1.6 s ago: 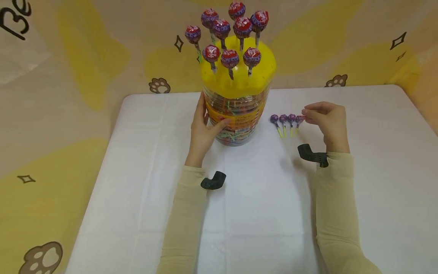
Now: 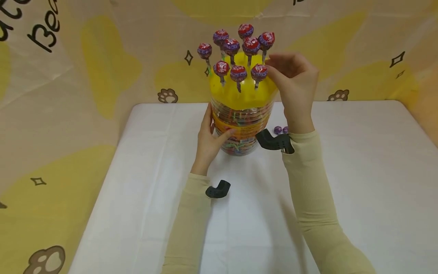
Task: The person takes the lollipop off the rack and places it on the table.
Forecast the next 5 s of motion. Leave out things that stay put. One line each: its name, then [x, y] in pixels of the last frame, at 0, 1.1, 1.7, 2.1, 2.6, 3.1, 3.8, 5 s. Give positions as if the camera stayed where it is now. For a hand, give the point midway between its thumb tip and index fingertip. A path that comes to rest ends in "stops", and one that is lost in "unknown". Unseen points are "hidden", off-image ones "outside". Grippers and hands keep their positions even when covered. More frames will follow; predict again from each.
purple and red wrapped lollipop: [266, 43] [273, 38] [301, 54] [312, 84] [323, 109] [316, 129] [311, 133] [309, 133]
right hand: [265, 59] [265, 51] [285, 66] [299, 95] [313, 119] [309, 137] [307, 140] [312, 131]

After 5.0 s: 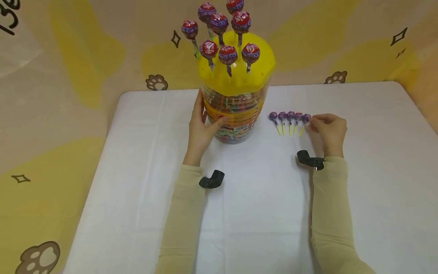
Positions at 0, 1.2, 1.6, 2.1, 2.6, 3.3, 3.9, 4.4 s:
purple and red wrapped lollipop: [250, 56] [250, 56] [250, 56] [251, 55] [252, 54] [256, 49] [267, 50] [285, 62]
right hand: [309, 118] [277, 77] [257, 70] [247, 71] [246, 66] [249, 63] [258, 65] [275, 74]

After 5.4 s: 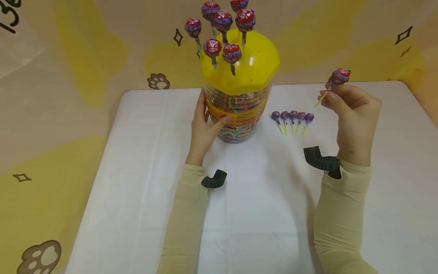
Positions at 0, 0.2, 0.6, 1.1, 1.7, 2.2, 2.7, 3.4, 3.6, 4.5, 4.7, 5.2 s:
purple and red wrapped lollipop: [338, 79] [341, 81] [340, 92] [329, 110] [322, 121] [319, 122] stops
right hand: [326, 90] [329, 92] [329, 100] [322, 117] [316, 127] [315, 128] [314, 128] [312, 129] [314, 128] [309, 96] [301, 90] [283, 69]

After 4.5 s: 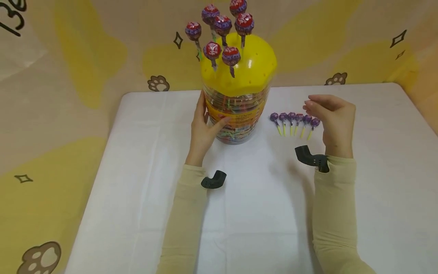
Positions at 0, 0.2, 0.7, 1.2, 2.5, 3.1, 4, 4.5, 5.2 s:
purple and red wrapped lollipop: [244, 27] [244, 27] [244, 27] [244, 27] [244, 27] [245, 22] [286, 33] [315, 69] [336, 95]
right hand: [307, 98] [298, 92] [281, 71] [260, 55] [241, 47] [242, 43] [268, 53] [298, 83] [326, 105]

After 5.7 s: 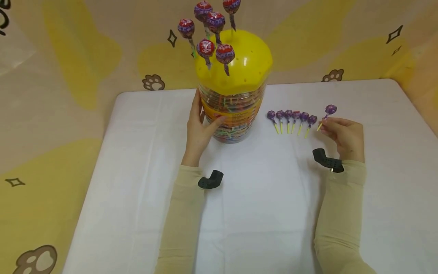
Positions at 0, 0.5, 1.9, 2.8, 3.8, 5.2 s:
purple and red wrapped lollipop: [329, 112] [325, 119] [321, 123] stops
right hand: [321, 119] [318, 127] [314, 131] [323, 120] [320, 83] [242, 29]

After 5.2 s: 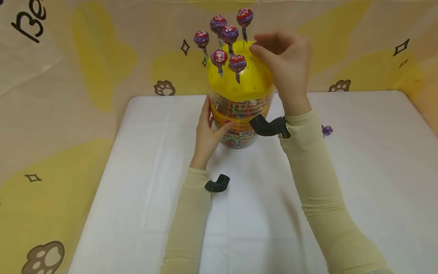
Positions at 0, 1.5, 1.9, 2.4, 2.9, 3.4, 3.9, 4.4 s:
purple and red wrapped lollipop: [244, 19] [254, 9] [259, 8] [269, 9] [286, 24] [316, 48] [336, 81] [339, 106]
right hand: [253, 40] [246, 28] [248, 27] [255, 28] [267, 42] [296, 63] [320, 93] [329, 115]

